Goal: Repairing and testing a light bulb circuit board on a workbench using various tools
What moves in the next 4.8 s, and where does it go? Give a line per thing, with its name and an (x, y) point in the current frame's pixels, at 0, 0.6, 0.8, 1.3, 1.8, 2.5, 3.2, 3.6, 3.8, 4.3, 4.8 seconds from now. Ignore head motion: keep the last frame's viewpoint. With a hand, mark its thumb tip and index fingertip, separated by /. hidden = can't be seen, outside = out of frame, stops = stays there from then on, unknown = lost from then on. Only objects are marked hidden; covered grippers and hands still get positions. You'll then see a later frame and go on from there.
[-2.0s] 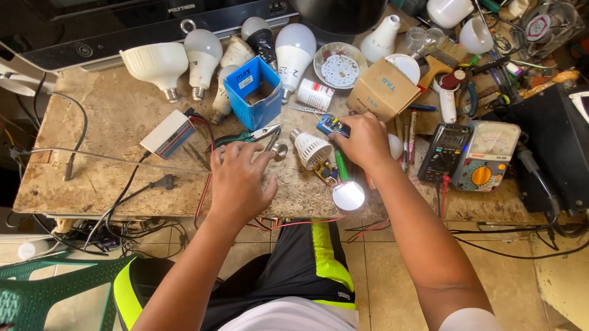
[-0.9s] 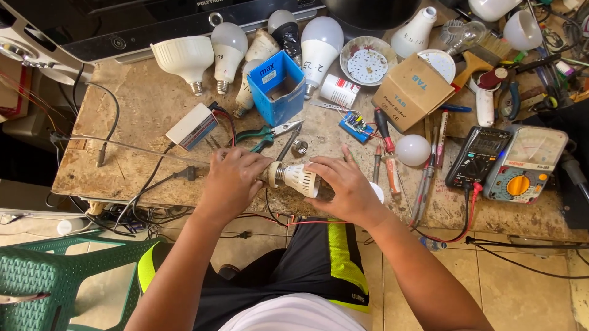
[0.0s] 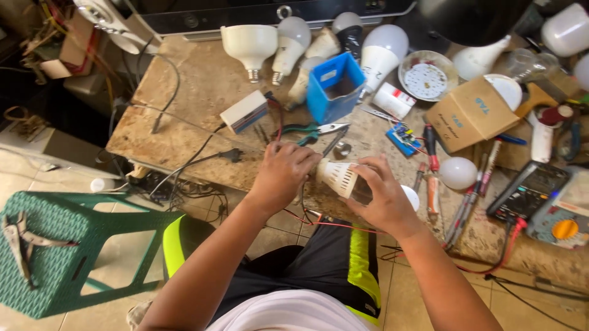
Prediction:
white vented bulb housing: (339, 177) (339, 176) (339, 176) (341, 175) (336, 178) (335, 174) (336, 175) (331, 168) (331, 170) (328, 174) (328, 188)
round LED plate: (410, 198) (410, 198) (410, 198) (410, 198) (410, 198) (410, 198) (410, 198) (410, 198) (396, 204) (387, 208) (388, 199)
green cylindrical battery: (377, 175) (377, 175) (377, 175) (377, 175) (377, 175) (377, 175) (377, 175) (377, 175) (377, 175) (369, 170) (365, 163)
cream lamp socket: (319, 169) (317, 169) (316, 168) (314, 168) (314, 169) (314, 166) (314, 168) (309, 166) (309, 167) (305, 167) (301, 175)
left hand: (304, 177)/(317, 158) (302, 170)/(320, 157) (301, 169)/(319, 157) (300, 172)/(316, 158) (300, 171)/(317, 158) (299, 163)/(316, 155) (297, 167)/(314, 158) (293, 166)/(307, 156) (293, 172)/(307, 155) (291, 172)/(304, 157) (298, 185)/(307, 157)
right hand: (345, 200)/(351, 165) (337, 207)/(354, 160) (339, 199)/(357, 160) (332, 207)/(355, 154) (335, 203)/(348, 161) (330, 204)/(353, 153) (332, 196)/(346, 158) (372, 199)/(396, 153) (387, 223)/(396, 195) (372, 177)/(377, 159) (393, 177)/(394, 167)

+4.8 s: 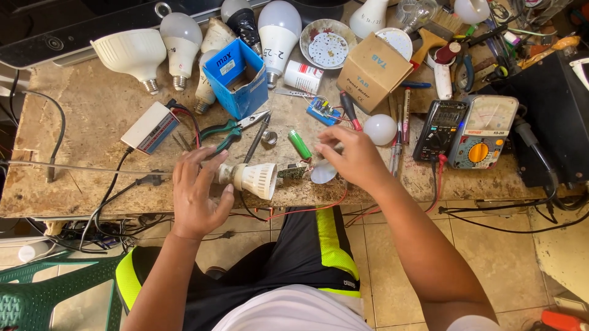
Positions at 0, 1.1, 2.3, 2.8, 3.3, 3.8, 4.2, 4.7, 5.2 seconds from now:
white vented bulb housing: (260, 180) (252, 146) (249, 165) stops
round LED plate: (323, 172) (318, 150) (313, 170) stops
green cylindrical battery: (299, 144) (299, 144) (287, 133) (301, 137) (301, 135) (302, 140) stops
green circuit board: (291, 173) (282, 152) (281, 166) stops
cream lamp socket: (230, 175) hidden hidden (213, 166) stops
metal bulb screw cap: (269, 139) (269, 139) (269, 139) (270, 139) (271, 121) (240, 125) (198, 151) (280, 219) (337, 174)
left hand: (229, 187)/(227, 155) (253, 167)/(251, 122) (269, 134)/(270, 129) (271, 148)/(276, 138) (272, 134)/(280, 117) (248, 138)/(243, 117) (213, 160)/(202, 143) (274, 223)/(279, 207) (283, 213)/(260, 179)
right hand: (320, 149)/(318, 140) (334, 139)/(328, 136) (291, 143)/(294, 125) (299, 146)/(304, 128) (301, 147)/(308, 133) (305, 143)/(313, 127) (376, 160)/(381, 148) (322, 228)/(323, 195) (334, 188)/(328, 172)

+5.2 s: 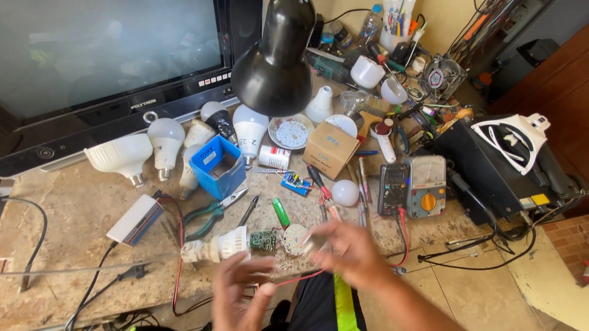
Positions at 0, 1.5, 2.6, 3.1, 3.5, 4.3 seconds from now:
metal bulb screw cap: (315, 242) (300, 236) (306, 248) (287, 263) (309, 254) (354, 172)
left hand: (272, 287)/(246, 256) (241, 259)/(243, 256) (255, 261)/(243, 275) (272, 270)/(273, 267) (273, 198)/(275, 200) (286, 115)/(286, 112)
right hand: (314, 254)/(307, 240) (311, 236)/(298, 225) (316, 242)/(304, 249) (298, 257)/(289, 264) (318, 252)/(314, 257) (356, 182)/(353, 177)

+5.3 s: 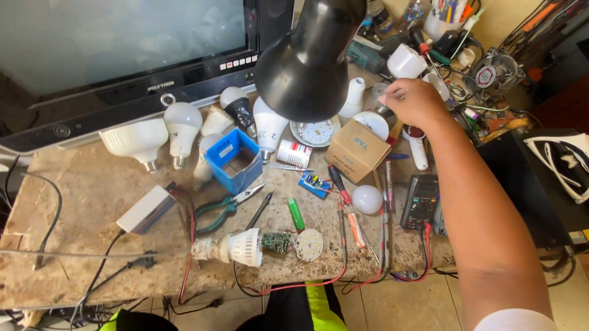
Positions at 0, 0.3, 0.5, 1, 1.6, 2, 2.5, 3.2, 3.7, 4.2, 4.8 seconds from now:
green cylindrical battery: (296, 214) (296, 214) (296, 214) (296, 214) (296, 214) (297, 216) (294, 192) (295, 202) stops
metal bulb screw cap: (324, 143) (311, 133) (303, 127) (303, 127) (303, 127) (303, 127) (303, 127) hidden hidden hidden hidden
wide white bulb body with flat plate: (371, 125) (369, 127) (368, 124) (383, 113) (373, 113) stops
right hand: (386, 102)/(386, 95) (372, 126)/(373, 116) (371, 135)/(367, 109) (390, 115)/(393, 95) (376, 155)/(378, 148) (302, 222)/(298, 208) (291, 199)/(296, 198) (288, 244)/(285, 217) (312, 252)/(316, 228) (359, 259)/(369, 238) (253, 327)/(254, 302)

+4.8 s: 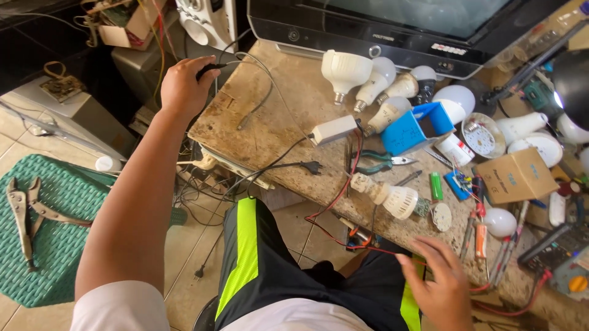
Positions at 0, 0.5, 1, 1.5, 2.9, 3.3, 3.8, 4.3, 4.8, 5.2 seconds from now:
black power plug with cord: (311, 166) (311, 166) (299, 163) (281, 152) hidden outside (299, 216) (262, 216) (246, 196) (256, 190)
white rectangular power box: (334, 131) (334, 131) (319, 135) (320, 137) (325, 132) (324, 131) (338, 129) stops
gray cable with black connector: (210, 68) (193, 107) (193, 107) (193, 107) (193, 107) (193, 107) (193, 107) (193, 107) (193, 107) hidden
left hand: (215, 69)/(212, 58) (246, 161)/(227, 156) (226, 170)/(225, 166) (250, 90)/(240, 77) outside outside (272, 273)/(272, 251) (270, 215)/(268, 232) (250, 198)/(245, 196) (256, 191)/(250, 191)
right hand: (402, 259)/(410, 242) (352, 248)/(354, 233) (322, 143)/(314, 128) (321, 144)/(316, 129) (324, 139)/(320, 118) (321, 147)/(320, 121) (288, 246)/(278, 252) (270, 265)/(267, 266) (318, 272)/(314, 270) (336, 275)/(334, 277)

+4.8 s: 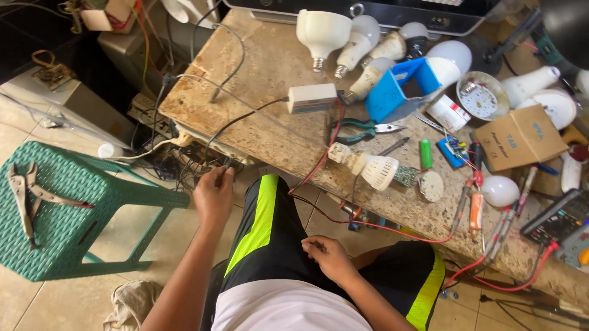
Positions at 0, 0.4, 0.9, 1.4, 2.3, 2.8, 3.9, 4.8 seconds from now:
black power plug with cord: (225, 171) (230, 163) (234, 159) (233, 158) (230, 160) (219, 162) (230, 161) (228, 162)
left hand: (230, 173)/(226, 171) (235, 165)/(230, 167) (236, 158)/(229, 161) (235, 160)/(229, 165) (233, 162)/(227, 164) (223, 161)/(215, 167) (230, 162)/(224, 165) (228, 167)/(221, 167)
right hand: (305, 246)/(301, 244) (326, 250)/(324, 252) (337, 253)/(334, 253) (341, 250)/(339, 250) (334, 255)/(332, 252) (498, 205)/(498, 202) (485, 211)/(491, 212) (487, 211)/(493, 211)

